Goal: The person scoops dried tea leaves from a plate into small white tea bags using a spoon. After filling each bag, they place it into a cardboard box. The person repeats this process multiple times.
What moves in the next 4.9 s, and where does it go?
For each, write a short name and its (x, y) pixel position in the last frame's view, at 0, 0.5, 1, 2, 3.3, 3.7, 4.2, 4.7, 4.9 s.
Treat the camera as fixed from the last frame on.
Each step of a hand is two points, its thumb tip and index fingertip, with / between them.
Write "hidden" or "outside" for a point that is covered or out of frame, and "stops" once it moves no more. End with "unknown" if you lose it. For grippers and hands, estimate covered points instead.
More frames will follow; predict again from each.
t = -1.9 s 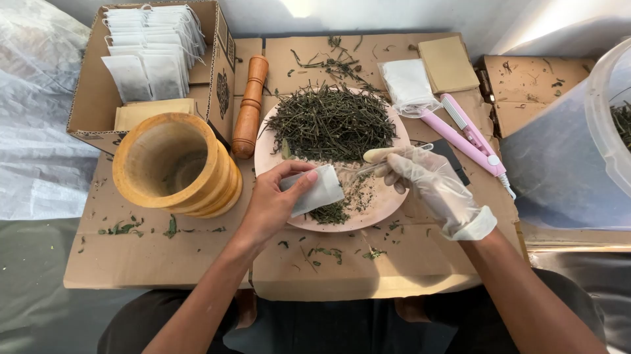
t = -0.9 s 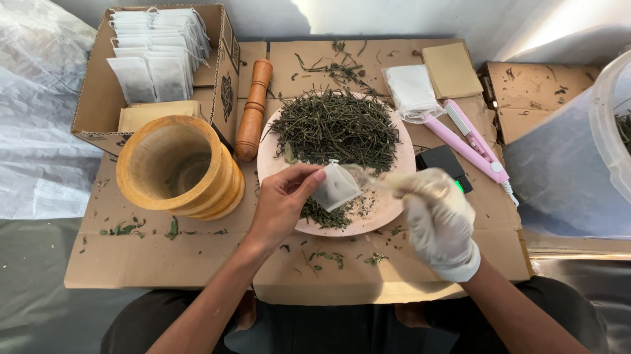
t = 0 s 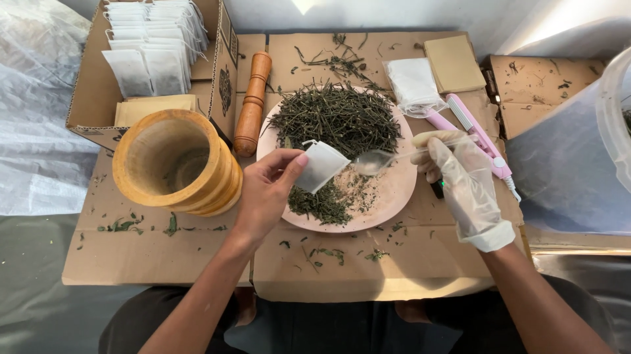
white tea bag: (319, 166) (320, 167) (311, 172) (324, 179) (342, 178) (349, 172) (361, 163) (352, 164) (348, 168)
clear plastic spoon: (396, 157) (374, 159) (361, 185) (370, 160) hidden hidden hidden hidden hidden
left hand: (305, 159)/(310, 156) (305, 157)/(309, 154) (298, 158)/(299, 154) (317, 168)/(320, 160) (331, 181)/(331, 173) (338, 182)/(337, 175) (353, 192)/(348, 176) (353, 195)/(347, 189) (343, 189)/(342, 185)
right hand: (431, 140)/(418, 141) (395, 154)/(384, 149) (379, 160)/(374, 168) (400, 161)/(390, 150) (353, 183)/(355, 171) (342, 194)/(343, 180) (355, 191)/(341, 185) (353, 194)/(343, 185) (354, 192)/(346, 182)

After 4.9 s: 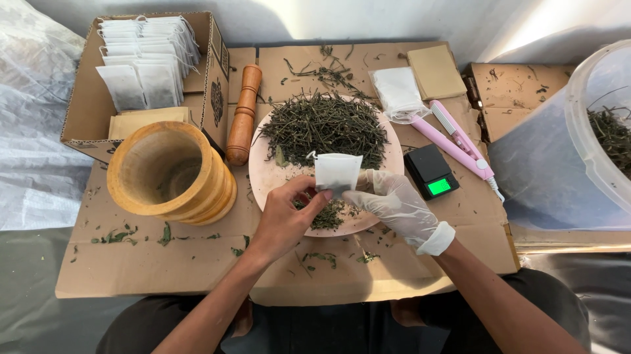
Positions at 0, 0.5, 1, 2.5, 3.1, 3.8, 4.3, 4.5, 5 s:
white tea bag: (337, 174) (342, 172) (347, 178) (343, 174) (344, 184) (429, 150) (439, 151) stops
left hand: (333, 194)/(332, 191) (337, 198)/(335, 195) (339, 197)/(335, 193) (338, 199)/(336, 197) (343, 202)/(335, 207) (340, 199)/(341, 192) (332, 191)/(342, 171) stops
right hand: (344, 197)/(336, 188) (343, 199)/(338, 188) (340, 201)/(340, 187) (321, 198)/(332, 186) (333, 190)/(339, 176) (426, 141)/(441, 137) (466, 147)/(480, 143) (459, 172)/(465, 163) (448, 186)/(452, 176)

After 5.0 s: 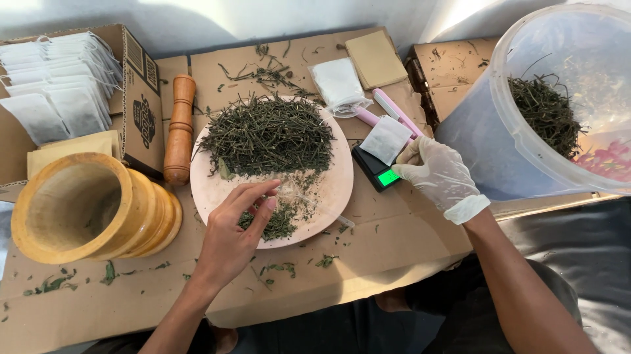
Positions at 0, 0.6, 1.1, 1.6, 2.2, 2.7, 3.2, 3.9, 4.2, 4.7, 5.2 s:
white tea bag: (385, 140) (387, 139) (390, 117) (273, 191) (266, 188) (269, 190) (271, 191) (292, 197) (296, 192) (285, 184) (223, 110)
left hand: (274, 200)/(281, 181) (274, 200)/(281, 181) (278, 205)/(282, 181) (281, 207)/(276, 184) (271, 200)/(268, 184) (272, 202)/(271, 188) (272, 203)/(273, 187) (293, 216)/(291, 203) (294, 211)/(290, 208) (287, 209)/(281, 210) (207, 133)/(197, 131)
right hand: (399, 173)/(403, 162) (402, 146)/(410, 159) (392, 127)/(397, 131) (306, 197)/(299, 185) (402, 170)/(399, 154) (398, 167)/(395, 153) (402, 166)/(400, 151) (302, 190)/(312, 181) (292, 195)/(293, 178) (274, 198)/(276, 187) (234, 113)/(229, 98)

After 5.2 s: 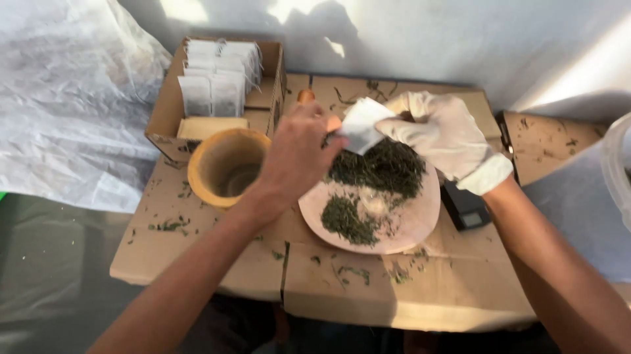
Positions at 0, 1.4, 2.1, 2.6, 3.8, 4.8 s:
white tea bag: (363, 125) (222, 101) stops
left hand: (342, 139)/(333, 136) (206, 116)/(207, 118) (216, 111)/(208, 110) (217, 114)/(206, 109) (223, 115)/(214, 111) (206, 105)/(205, 109)
right hand: (376, 129)/(375, 117) (234, 96)/(231, 94) (232, 97)/(234, 97) (232, 96)/(232, 87) (228, 113)/(236, 94) (231, 108)/(233, 95)

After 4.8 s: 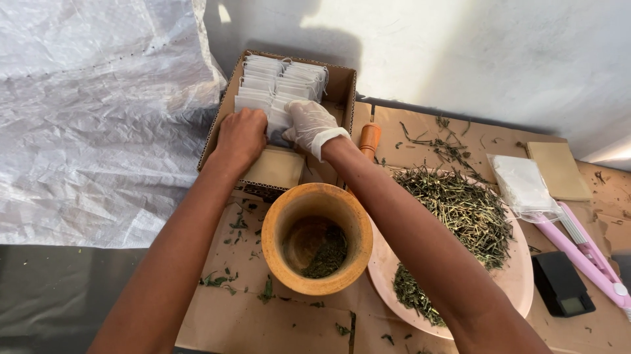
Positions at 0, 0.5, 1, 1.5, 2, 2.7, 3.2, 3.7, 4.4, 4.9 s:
left hand: (259, 130)/(257, 134) (255, 129)/(254, 134) (267, 136)/(258, 126) (268, 139)/(261, 131) (279, 143)/(266, 134) (446, 236)/(448, 217) (508, 291)/(510, 273) (463, 273)/(473, 262) (511, 248)/(512, 236) (510, 200)/(508, 202)
right hand: (287, 136)/(289, 121) (280, 141)/(282, 130) (279, 135)/(285, 127) (279, 134)/(285, 126) (284, 121)/(294, 116) (464, 228)/(468, 216) (581, 273)/(578, 256) (601, 303)/(594, 281) (558, 247)/(558, 232) (538, 219)/(539, 204)

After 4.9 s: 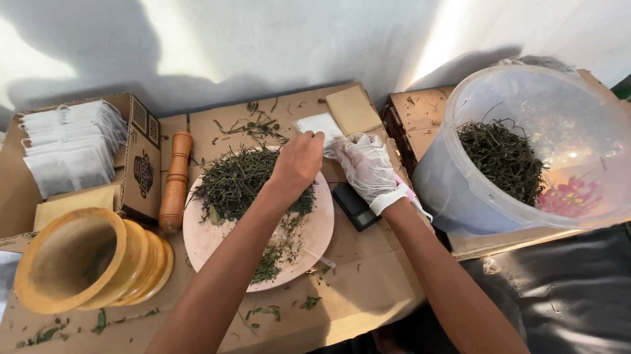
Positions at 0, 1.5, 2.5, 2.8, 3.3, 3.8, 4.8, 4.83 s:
white tea bag: hidden (337, 145) (308, 194) (259, 242) (256, 250) (253, 243) (250, 277) (250, 277)
left hand: (314, 150)/(314, 152) (334, 154)/(333, 141) (314, 202)/(297, 151) (275, 243)/(266, 226) (253, 240)/(257, 228) (246, 236)/(252, 212) (266, 251)/(269, 246) (267, 251)/(269, 246)
right hand: (339, 157)/(338, 144) (339, 149)/(341, 145) (327, 189)/(328, 189) (271, 227)/(268, 223) (286, 234)/(290, 233) (294, 225)/(283, 228) (275, 296)/(256, 235) (278, 293)/(256, 237)

